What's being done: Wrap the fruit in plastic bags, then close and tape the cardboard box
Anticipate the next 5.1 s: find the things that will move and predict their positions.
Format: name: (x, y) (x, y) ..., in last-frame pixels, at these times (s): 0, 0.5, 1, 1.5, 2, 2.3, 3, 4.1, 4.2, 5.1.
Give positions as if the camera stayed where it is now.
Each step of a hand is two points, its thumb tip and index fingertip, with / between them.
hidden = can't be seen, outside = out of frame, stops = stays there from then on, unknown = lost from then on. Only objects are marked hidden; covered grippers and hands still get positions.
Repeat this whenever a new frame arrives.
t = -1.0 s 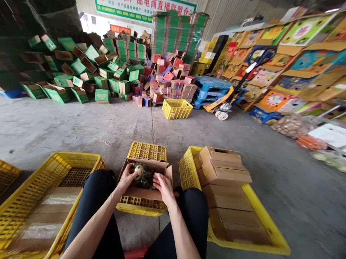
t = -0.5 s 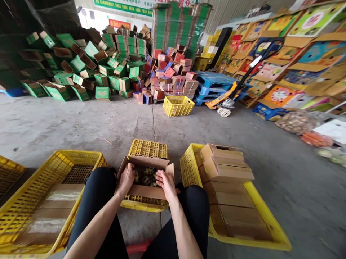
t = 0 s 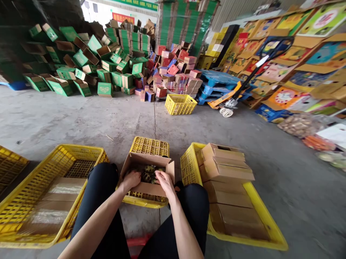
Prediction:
yellow fruit in spotted plastic wrapper: hidden (150, 173) (149, 171) (151, 169) (151, 169) (153, 166) (152, 170) (150, 170) (149, 170) (152, 167)
left hand: (139, 177)/(141, 180) (140, 169)/(145, 168) (140, 167)/(144, 162) (146, 168)/(149, 164) (146, 165)/(147, 167) (145, 167)/(144, 166) (147, 170)/(150, 164) (150, 175)/(147, 167) (150, 176)/(148, 165) (146, 168)/(147, 163)
right hand: (156, 172)/(153, 172) (152, 179)/(148, 173) (152, 170)/(151, 169) (159, 168)/(158, 167) (158, 168)/(158, 168) (161, 167)/(162, 167) (154, 172)/(156, 170) (159, 166)/(155, 166) (157, 169)/(157, 169) (158, 169)/(161, 169)

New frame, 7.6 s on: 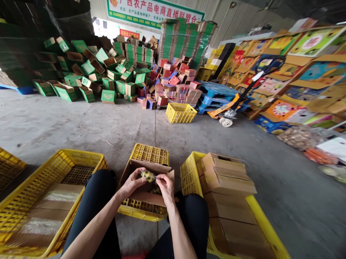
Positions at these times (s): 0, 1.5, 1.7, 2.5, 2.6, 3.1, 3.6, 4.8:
yellow fruit in spotted plastic wrapper: (148, 176) (144, 179) (138, 182) hidden hidden hidden hidden hidden
yellow fruit in spotted plastic wrapper: hidden hidden hidden (149, 181) (150, 181) (149, 173) (150, 177) (154, 175)
left hand: (146, 178)/(145, 170) (143, 185)/(145, 175) (140, 186)/(143, 181) (143, 186)/(139, 188) (142, 186)/(139, 188) (143, 177)/(142, 166) (146, 178)/(149, 171) (148, 180)/(148, 171)
right hand: (156, 178)/(156, 178) (155, 180)/(154, 174) (157, 181)/(154, 177) (153, 184)/(149, 179) (154, 184)/(150, 180) (157, 172)/(156, 175) (160, 177)/(158, 173) (163, 174)/(162, 175)

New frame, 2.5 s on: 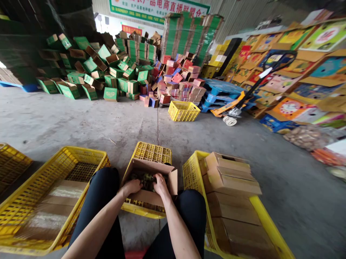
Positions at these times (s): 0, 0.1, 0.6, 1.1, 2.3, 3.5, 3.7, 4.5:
yellow fruit in spotted plastic wrapper: (152, 180) (153, 180) (152, 172) (153, 176) (157, 175) (153, 173) (152, 173) (154, 176)
left hand: (146, 185)/(142, 187) (145, 185)/(142, 186) (146, 177)/(145, 165) (149, 177)/(152, 171) (151, 180)/(151, 170) (149, 175)/(149, 168) (149, 176)/(148, 166) (146, 172)/(149, 169)
right hand: (155, 183)/(152, 177) (157, 183)/(152, 179) (160, 172)/(158, 174) (163, 176)/(161, 173) (166, 174)/(165, 174) (163, 175)/(160, 175) (165, 174)/(161, 175) (161, 177)/(161, 176)

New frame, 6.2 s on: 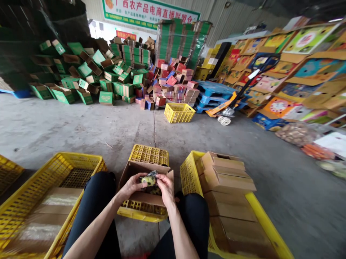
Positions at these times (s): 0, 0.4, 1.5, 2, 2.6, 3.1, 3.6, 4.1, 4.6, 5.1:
yellow fruit in spotted plastic wrapper: hidden hidden hidden (149, 183) (151, 177) (149, 177) (151, 189) (148, 183) (148, 181) (146, 176)
left hand: (147, 182)/(148, 174) (144, 182)/(145, 172) (143, 182)/(146, 178) (144, 182)/(146, 178) (142, 184)/(146, 171) (146, 182)/(147, 173) (148, 186)/(149, 181) (144, 178)/(142, 179) (142, 175)/(141, 177) (139, 171)/(138, 173)
right hand: (156, 178)/(156, 176) (162, 179)/(159, 174) (156, 184)/(152, 185) (152, 186)/(148, 188) (159, 174)/(156, 175) (159, 175)/(157, 173) (155, 177)/(154, 174) (154, 182)/(153, 178) (156, 178)/(156, 177) (157, 175)/(156, 177)

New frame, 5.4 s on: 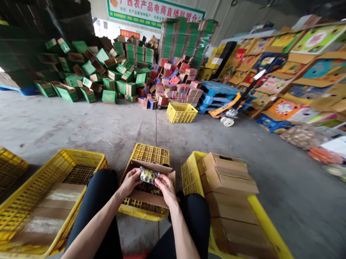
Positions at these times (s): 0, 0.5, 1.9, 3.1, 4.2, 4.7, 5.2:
left hand: (141, 170)/(141, 172) (144, 172)/(146, 172) (147, 181)/(148, 170) (147, 178)/(148, 170) (147, 180)/(148, 170) (147, 183)/(147, 171) (148, 182)/(147, 174)
right hand: (156, 178)/(156, 177) (159, 176)/(160, 177) (159, 177)/(159, 177) (159, 176)/(157, 178) (157, 177)/(156, 175) (157, 175)/(158, 170) (156, 177)/(158, 169)

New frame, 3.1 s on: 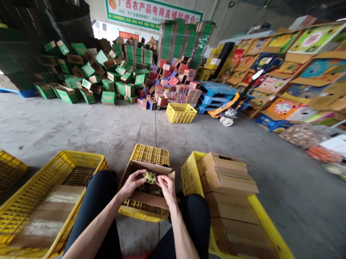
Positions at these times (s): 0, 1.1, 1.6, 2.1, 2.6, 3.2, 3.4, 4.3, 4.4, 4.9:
left hand: (146, 179)/(147, 171) (147, 181)/(148, 171) (146, 184)/(147, 172) (148, 183)/(147, 174) (146, 177)/(143, 175) (146, 179)/(144, 173) (146, 180)/(145, 173) (146, 179)/(147, 174) (146, 180)/(148, 174) (146, 177)/(144, 178)
right hand: (158, 177)/(157, 178) (157, 177)/(156, 176) (157, 176)/(157, 171) (156, 177)/(158, 169) (158, 191)/(153, 188) (160, 189)/(155, 187) (163, 187)/(156, 184) (164, 175)/(163, 171) (163, 176)/(162, 173) (163, 176)/(162, 177)

